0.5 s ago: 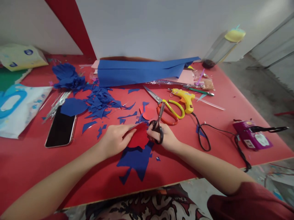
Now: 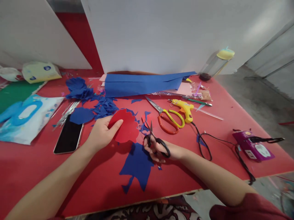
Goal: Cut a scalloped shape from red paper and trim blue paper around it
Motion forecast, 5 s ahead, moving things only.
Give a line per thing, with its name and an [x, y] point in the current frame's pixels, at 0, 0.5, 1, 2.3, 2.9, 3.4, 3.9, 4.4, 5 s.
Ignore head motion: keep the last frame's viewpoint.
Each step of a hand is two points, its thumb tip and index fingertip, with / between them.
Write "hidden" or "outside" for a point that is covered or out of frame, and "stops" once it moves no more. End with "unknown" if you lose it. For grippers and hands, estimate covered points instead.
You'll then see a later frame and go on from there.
black-handled scissors: [153, 139] [151, 148] [152, 149] [154, 138] [157, 138] [156, 140] [152, 152] [155, 152] [155, 153]
scalloped red paper with blue backing: [125, 126] [129, 137] [132, 141] [136, 136] [143, 150] [139, 144] [132, 139] [136, 144] [137, 145]
left hand: [122, 120]/[122, 124] [128, 128]/[125, 134] [131, 133]/[129, 138] [133, 130]/[134, 133] [142, 143]/[143, 144] [138, 135]/[139, 128] [133, 130]/[134, 127] [137, 134]/[139, 132] [138, 135]/[140, 133]
right hand: [156, 145]/[148, 148] [155, 153]/[144, 158] [156, 155]/[145, 160] [154, 144]/[151, 151] [144, 150]/[148, 148] [151, 144]/[155, 149] [158, 162]/[151, 165] [158, 160]/[151, 164] [157, 158]/[151, 166]

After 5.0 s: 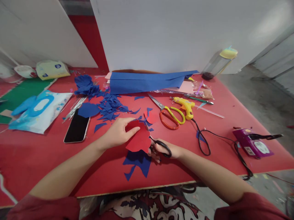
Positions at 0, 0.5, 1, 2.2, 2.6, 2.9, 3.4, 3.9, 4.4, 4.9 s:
black-handled scissors: [156, 143] [157, 145] [159, 144] [158, 143] [156, 141] [156, 139] [159, 133] [163, 129] stops
scalloped red paper with blue backing: [139, 136] [142, 136] [143, 137] [144, 135] [142, 133] [142, 135] [146, 147] [147, 141] [145, 138] [145, 137]
left hand: [140, 127]/[142, 126] [142, 127]/[141, 123] [143, 128]/[143, 129] [143, 126]/[144, 125] [142, 125]/[142, 125] [142, 126]/[144, 124] [147, 139]/[150, 132] [149, 136]/[150, 130] [147, 130]/[150, 129] [149, 134]/[148, 136]
right hand: [157, 146]/[151, 155] [158, 145]/[151, 155] [156, 144]/[154, 155] [154, 142]/[153, 150] [153, 140]/[153, 150] [153, 137]/[154, 149] [146, 141]/[150, 138] [151, 132]/[154, 135] [152, 132]/[157, 135] [152, 132]/[157, 135]

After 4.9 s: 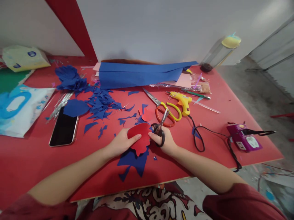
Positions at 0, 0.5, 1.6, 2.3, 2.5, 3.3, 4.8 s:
black-handled scissors: [159, 128] [152, 131] [149, 142] [148, 142] [148, 142] [146, 142] [156, 137]
scalloped red paper with blue backing: [140, 138] [130, 127] [130, 130] [129, 131] [129, 131] [126, 133] [139, 147]
left hand: [143, 134]/[143, 135] [132, 124]/[132, 124] [130, 127]/[126, 134] [130, 125]/[127, 133] [129, 126]/[130, 130] [126, 127]/[129, 130] [139, 138]/[144, 135]
right hand: [147, 133]/[153, 135] [148, 140]/[142, 140] [151, 146]/[145, 155] [151, 145]/[149, 156] [150, 145]/[148, 156] [149, 147]/[153, 154] [142, 142]/[149, 142]

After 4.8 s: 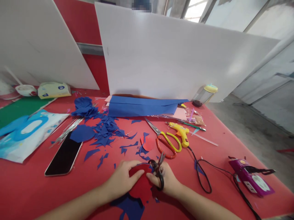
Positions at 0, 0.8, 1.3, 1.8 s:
black-handled scissors: [158, 170] [157, 163] [150, 168] [150, 176]
scalloped red paper with blue backing: [141, 182] [133, 170] [126, 160] [128, 164]
left hand: [141, 171]/[145, 167] [133, 155]/[136, 156] [127, 148]/[128, 144] [131, 151]/[132, 149]
right hand: [144, 176]/[151, 177] [146, 168]/[151, 172] [151, 182]/[142, 177] [151, 185]/[144, 187]

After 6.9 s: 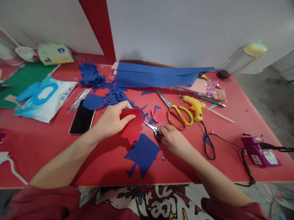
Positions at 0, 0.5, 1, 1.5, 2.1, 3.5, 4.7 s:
black-handled scissors: [156, 130] [157, 133] [160, 135] [159, 135] [159, 137] [163, 135] [166, 133]
scalloped red paper with blue backing: [132, 125] [133, 123] [138, 126] [140, 129] [140, 131] [145, 129] [151, 129]
left hand: [135, 115]/[131, 115] [135, 112]/[129, 113] [142, 115]/[138, 117] [143, 117]/[139, 119] [145, 120]/[141, 122] [147, 118]/[144, 119] [149, 118]/[144, 122]
right hand: [166, 136]/[161, 137] [158, 141]/[162, 136] [168, 146]/[159, 136] [168, 146]/[159, 138] [169, 146]/[158, 141] [174, 141]/[159, 139] [168, 137]/[159, 136]

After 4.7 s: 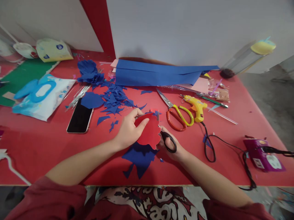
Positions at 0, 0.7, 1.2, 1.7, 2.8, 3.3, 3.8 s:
black-handled scissors: [164, 134] [164, 135] [164, 135] [163, 135] [160, 133] [158, 137] [157, 140]
scalloped red paper with blue backing: [148, 130] [149, 131] [150, 131] [149, 131] [145, 128] [137, 130] [135, 134]
left hand: [147, 119]/[142, 122] [148, 120]/[143, 123] [148, 121]/[143, 124] [147, 120]/[143, 123] [146, 117]/[141, 119] [142, 120]/[140, 117] [141, 124]/[139, 122]
right hand: [166, 139]/[157, 137] [164, 139]/[154, 135] [167, 138]/[155, 137] [165, 139]/[156, 136] [162, 139]/[161, 136] [166, 145]/[156, 141] [166, 148]/[155, 143]

